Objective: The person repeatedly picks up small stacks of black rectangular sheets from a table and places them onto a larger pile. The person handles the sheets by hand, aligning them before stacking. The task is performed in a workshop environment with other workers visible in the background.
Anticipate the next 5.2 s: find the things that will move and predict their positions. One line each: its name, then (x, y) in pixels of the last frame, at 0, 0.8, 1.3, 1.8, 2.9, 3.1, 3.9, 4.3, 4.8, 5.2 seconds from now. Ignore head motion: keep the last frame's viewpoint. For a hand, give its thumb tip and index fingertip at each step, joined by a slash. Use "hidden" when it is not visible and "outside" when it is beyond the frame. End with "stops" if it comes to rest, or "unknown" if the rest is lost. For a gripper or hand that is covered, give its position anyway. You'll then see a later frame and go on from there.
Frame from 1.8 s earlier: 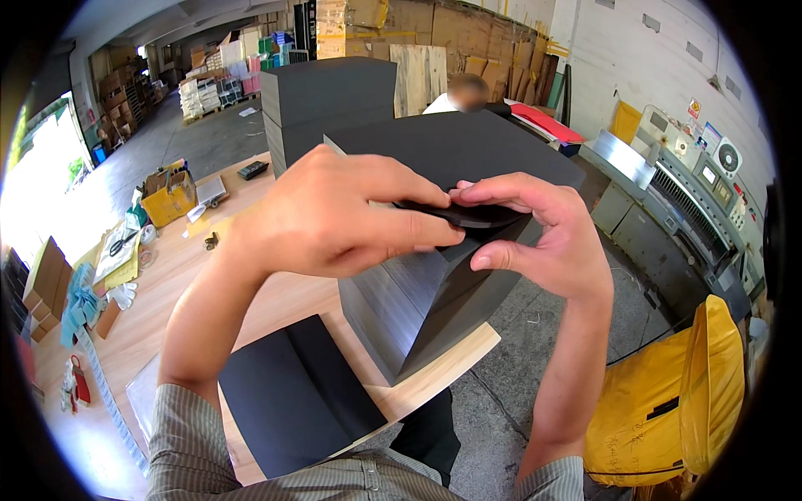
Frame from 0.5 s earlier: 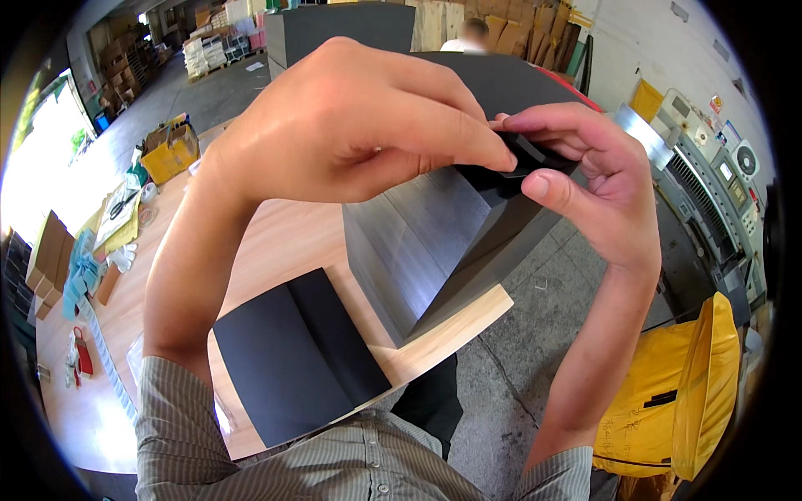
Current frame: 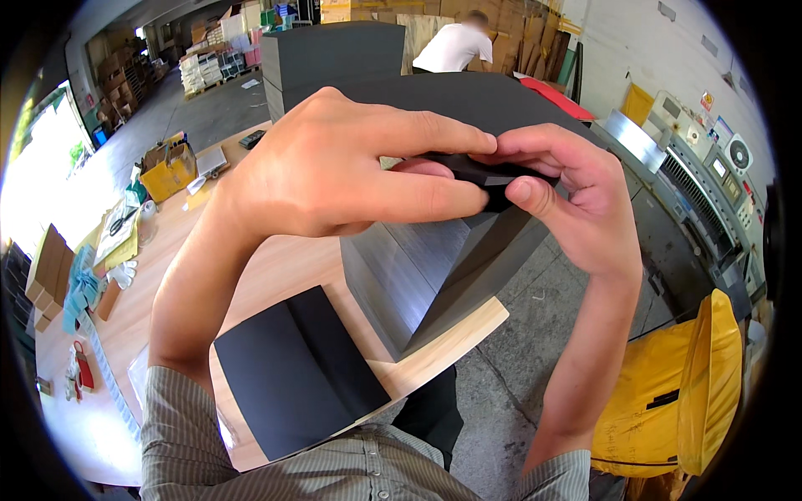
thin stack of black sheets: (461, 103) (481, 103) (481, 102) (482, 102) (478, 104) stops
left hand: (419, 188)/(458, 198) (436, 186)/(483, 179) (429, 184)/(482, 179) (428, 175)/(486, 177) (429, 204)/(462, 192) (429, 197)/(463, 187) (427, 182)/(465, 184) (417, 175)/(464, 186) (418, 182)/(480, 187) (421, 203)/(450, 200)

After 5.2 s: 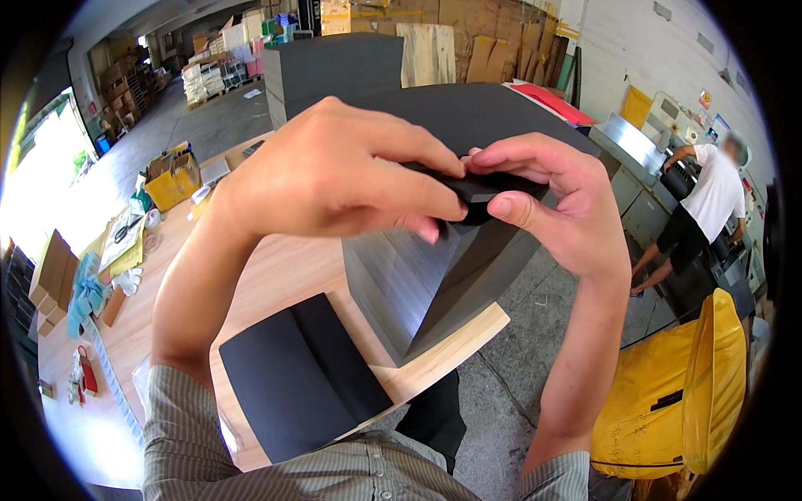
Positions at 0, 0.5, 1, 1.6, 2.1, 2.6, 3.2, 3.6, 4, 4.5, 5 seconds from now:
thin stack of black sheets: (466, 116) (469, 117) (467, 116) (466, 119) (464, 119) (465, 120) (488, 102) (474, 98) (484, 189) (466, 267) (331, 382)
left hand: (417, 211)/(444, 208) (414, 198)/(447, 200) (412, 184)/(448, 194) (413, 190)/(446, 200) (419, 187)/(448, 197) (416, 195)/(449, 203) (421, 188)/(449, 158) (430, 175)/(455, 150) (458, 316)/(493, 299) (489, 469)/(514, 448) (253, 428)/(265, 395)
right hand: (484, 202)/(481, 161) (485, 198)/(480, 159) (489, 198)/(479, 154) (489, 199)/(479, 155) (487, 217)/(481, 154) (484, 215)/(481, 159) (471, 215)/(474, 170) (480, 176)/(482, 147) (627, 313)/(621, 258) (606, 315)/(597, 265) (440, 469)/(437, 400)

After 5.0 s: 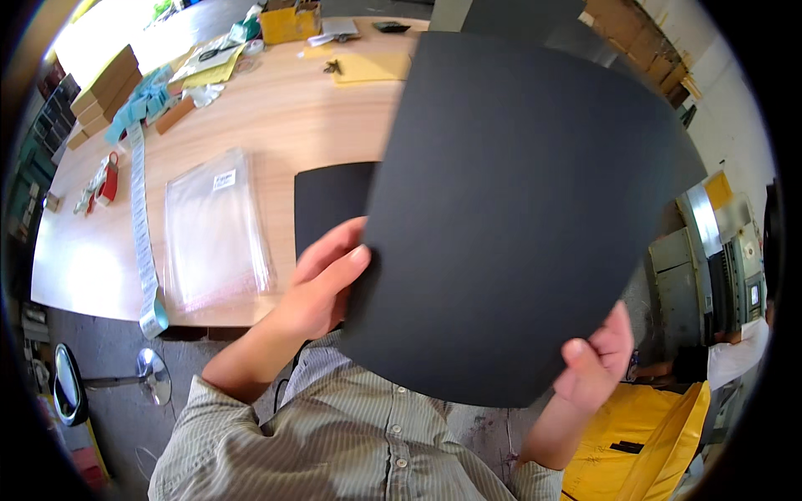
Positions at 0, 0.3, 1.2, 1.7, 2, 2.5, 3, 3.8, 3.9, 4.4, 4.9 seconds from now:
thin stack of black sheets: (508, 213) (383, 216) (386, 233) (388, 233) (388, 234) (384, 231) (378, 226) (382, 223) (389, 228) (388, 232) (391, 226)
left hand: (359, 246)/(380, 218) (322, 228)/(317, 234) (342, 244)/(315, 251) (346, 243)/(318, 250) (344, 242)/(315, 250) (337, 230)/(308, 242) (337, 224)/(311, 231) (347, 221)/(327, 205) (383, 228)/(383, 199) (388, 256)/(394, 218) (389, 264)/(387, 229)
right hand: (570, 347)/(584, 275) (449, 245)/(452, 214) (435, 247)/(448, 228) (439, 243)/(451, 224) (435, 242)/(448, 223) (427, 229)/(443, 208) (430, 224)/(434, 213) (425, 228)/(424, 218) (425, 230)/(421, 220) (470, 295)/(472, 280) (502, 309)/(509, 300)

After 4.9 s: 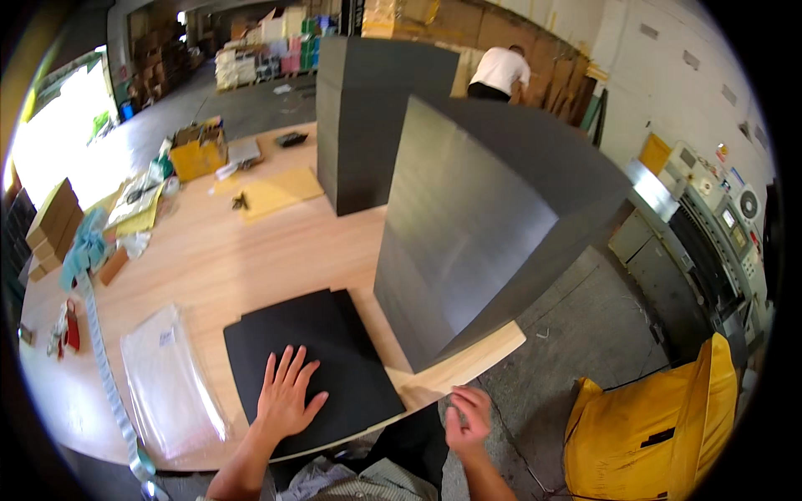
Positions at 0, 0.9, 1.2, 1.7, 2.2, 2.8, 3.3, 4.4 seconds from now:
thin stack of black sheets: (320, 361) (312, 343) stops
thin stack of black sheets: (533, 144) (533, 144) (521, 139) (515, 136) (513, 139) (519, 139) stops
left hand: (326, 398)/(315, 366) (503, 268)/(506, 223) (513, 289)/(524, 240) (521, 299)/(542, 243) (530, 321)/(546, 238) (528, 315)/(541, 233) stops
right hand: (449, 409)/(452, 400) (563, 224)/(553, 191) (576, 229)/(565, 195) (576, 215)/(563, 194) (572, 237)/(565, 197) (574, 228)/(563, 196) stops

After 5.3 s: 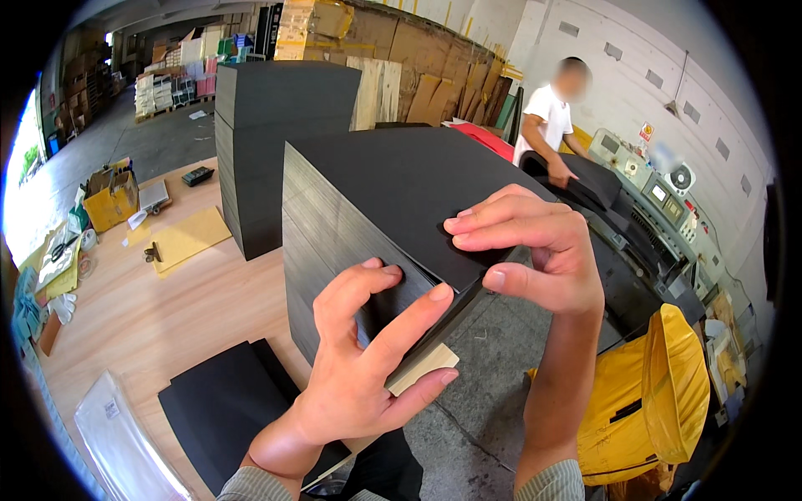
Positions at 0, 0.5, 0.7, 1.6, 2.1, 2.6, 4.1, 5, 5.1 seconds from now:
left hand: (445, 373)/(444, 296) (443, 370)/(443, 293) (444, 372)/(440, 291) (444, 378)/(433, 292) (447, 378)/(433, 285) (443, 376)/(426, 284) (444, 376)/(432, 289) (441, 377)/(425, 287) (439, 377)/(422, 287)
right hand: (478, 281)/(465, 245) (478, 281)/(464, 243) (480, 278)/(466, 244) (475, 279)/(465, 244) (477, 273)/(465, 243) (471, 265)/(461, 238) (476, 274)/(465, 242) (472, 273)/(464, 244) (470, 269)/(462, 242)

